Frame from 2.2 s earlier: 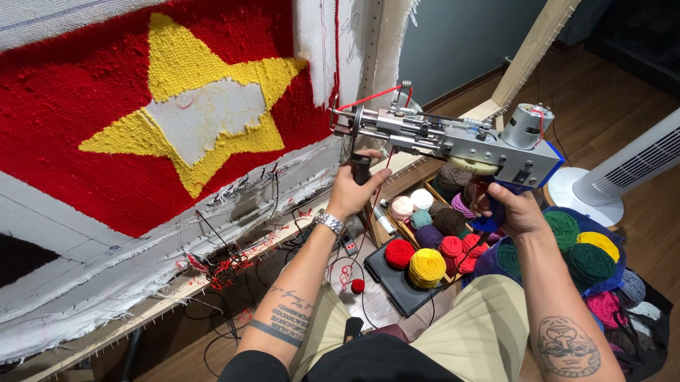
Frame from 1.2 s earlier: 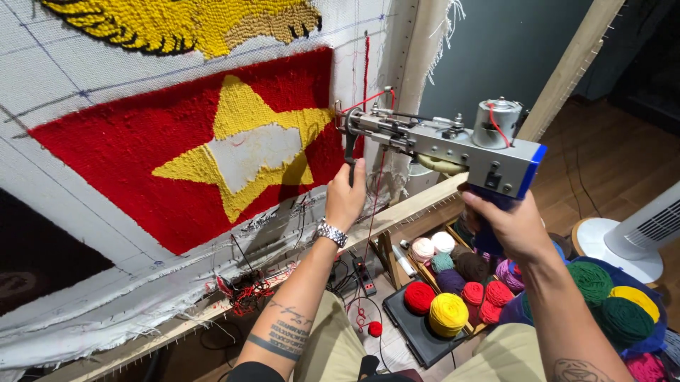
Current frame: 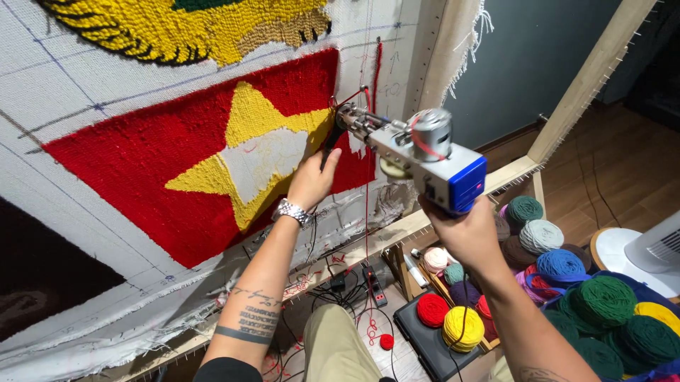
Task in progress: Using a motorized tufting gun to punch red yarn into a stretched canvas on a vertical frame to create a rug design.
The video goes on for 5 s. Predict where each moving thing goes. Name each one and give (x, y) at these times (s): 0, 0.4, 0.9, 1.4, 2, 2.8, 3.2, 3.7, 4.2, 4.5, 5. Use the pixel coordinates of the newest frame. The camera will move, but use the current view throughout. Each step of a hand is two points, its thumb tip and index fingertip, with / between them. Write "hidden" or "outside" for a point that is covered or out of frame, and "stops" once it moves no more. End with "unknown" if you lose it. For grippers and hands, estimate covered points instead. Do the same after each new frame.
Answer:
left hand: (338, 154)/(333, 169) (326, 148)/(309, 156) (320, 147)/(308, 155) (317, 147)/(308, 152) (317, 147)/(307, 151) (316, 146)/(305, 151) (316, 146)/(305, 151) (314, 145)/(304, 148) (314, 140)/(304, 139) (313, 136)/(302, 131) (307, 128)/(299, 128)
right hand: (421, 204)/(429, 186) (403, 207)/(406, 219) (404, 206)/(405, 217) (401, 203)/(404, 216) (400, 205)/(400, 217) (397, 209)/(397, 213) (398, 208)/(398, 219) (398, 207)/(395, 215) (398, 205)/(399, 223) stops

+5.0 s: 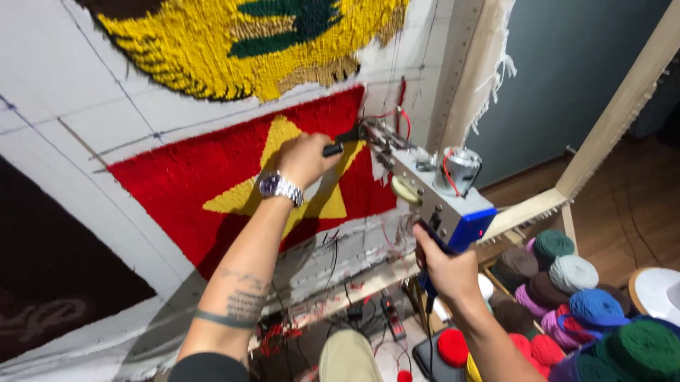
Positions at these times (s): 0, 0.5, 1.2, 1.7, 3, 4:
silver and blue tufting gun: (430, 191) (430, 185) (435, 171) (436, 165) (473, 168) (551, 207)
left hand: (334, 157)/(326, 157) (332, 151)/(326, 148) (333, 138)/(323, 137) (331, 131)/(322, 126) (382, 159)/(373, 156) (451, 204)/(450, 203)
right hand: (419, 231)/(421, 252) (419, 226)/(421, 245) (420, 212)/(421, 233) (421, 203)/(424, 228) (464, 215)/(470, 242) (550, 270)/(545, 279)

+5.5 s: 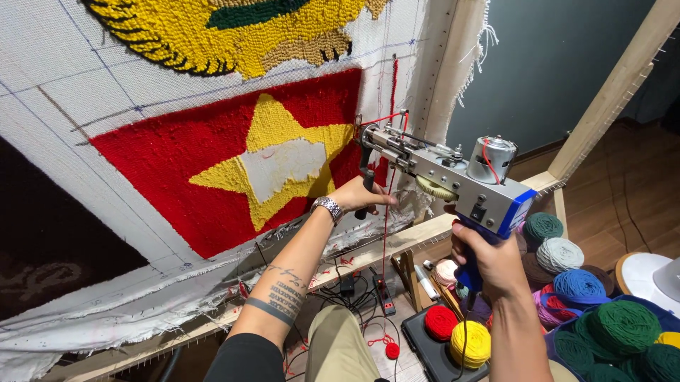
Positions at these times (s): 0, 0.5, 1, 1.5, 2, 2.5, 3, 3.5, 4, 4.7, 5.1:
silver and blue tufting gun: (457, 183) (426, 167) (421, 167) (422, 173) (424, 171) (430, 169) (426, 171) (420, 159) (421, 162) (426, 165) (427, 168)
left hand: (390, 204)/(384, 204) (363, 168)/(353, 177) (340, 153)/(326, 163) (343, 157)/(330, 168) (342, 160)/(331, 163) (344, 163)/(333, 170) (347, 160)/(333, 174) (353, 157)/(337, 165) (355, 157)/(342, 176) stops
right hand: (455, 224)/(461, 235) (424, 208)/(428, 209) (403, 207)/(398, 199) (409, 211)/(415, 206) (408, 209)/(429, 194) (403, 208)/(473, 170) (403, 209)/(431, 185) (569, 207)/(535, 158) (592, 203)/(597, 202) (433, 235)/(439, 225) (424, 208)/(432, 211)

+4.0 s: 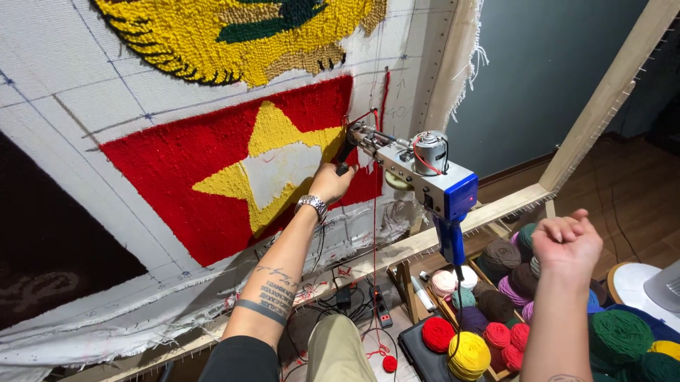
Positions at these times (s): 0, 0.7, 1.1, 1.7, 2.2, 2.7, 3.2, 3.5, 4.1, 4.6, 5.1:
left hand: (354, 168)/(341, 186) (352, 172)/(342, 186) (351, 173)/(342, 188) (329, 156)/(319, 152) (325, 156)/(319, 156) (327, 159)/(320, 160) (328, 159)/(321, 159) (328, 160)/(321, 158) (327, 151)/(319, 142) (325, 143)/(318, 142) (321, 137)/(316, 133)
right hand: (582, 212)/(586, 212) (431, 243)/(437, 234) (422, 217)/(430, 220) (399, 215)/(405, 232) (400, 218)/(406, 233) (398, 215)/(404, 233) (399, 217)/(405, 231) (397, 217)/(405, 226) (397, 214)/(404, 216) (393, 208)/(401, 219) (388, 201)/(396, 211)

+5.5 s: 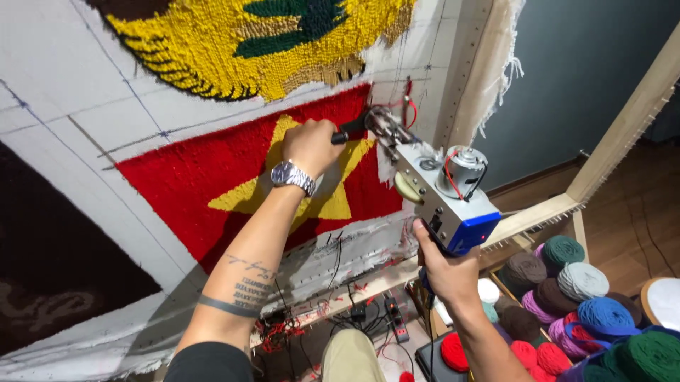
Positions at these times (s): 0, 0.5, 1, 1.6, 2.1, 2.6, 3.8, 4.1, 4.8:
silver and blue tufting gun: (437, 186) (435, 179) (438, 169) (440, 165) (468, 167) (532, 201) (516, 237) (497, 226) (470, 212)
left hand: (337, 148)/(332, 140) (334, 138)/(329, 133) (333, 123)/(323, 119) (333, 114)/(325, 113) (375, 149)/(360, 157) (444, 190)/(445, 184) (429, 240)/(427, 241) (428, 226)/(425, 223) (410, 215)/(401, 208)
right hand: (417, 224)/(420, 243) (411, 218)/(422, 214) (412, 214)/(421, 212) (418, 203)/(425, 228) (456, 212)/(463, 233) (529, 252)/(534, 278) (524, 290)/(527, 279) (498, 279)/(503, 270) (467, 252)/(474, 264)

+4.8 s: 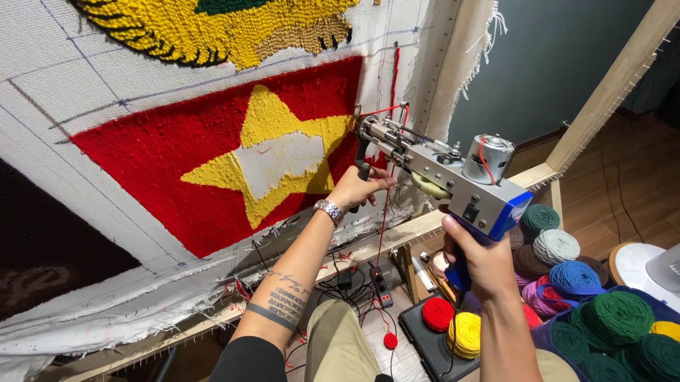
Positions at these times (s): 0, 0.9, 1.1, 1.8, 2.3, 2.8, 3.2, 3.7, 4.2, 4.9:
silver and blue tufting gun: (452, 178) (409, 175) (420, 172) (420, 173) (420, 172) (420, 171) (422, 167) (424, 163) (424, 159) (427, 147)
left hand: (393, 184)/(385, 177) (339, 158)/(329, 172) (337, 153)/(326, 167) (338, 154)/(328, 166) (337, 153)/(328, 166) (336, 153)/(327, 165) (337, 146)/(327, 154) (336, 141)/(325, 146) (333, 132)/(323, 144) (331, 121)/(320, 133)
right hand: (447, 218)/(453, 229) (397, 211)/(410, 213) (402, 204)/(403, 226) (403, 208)/(408, 232) (406, 208)/(411, 234) (407, 208)/(412, 235) (405, 207)/(413, 232) (408, 204)/(415, 226) (406, 201)/(413, 219) (409, 187)/(415, 211)

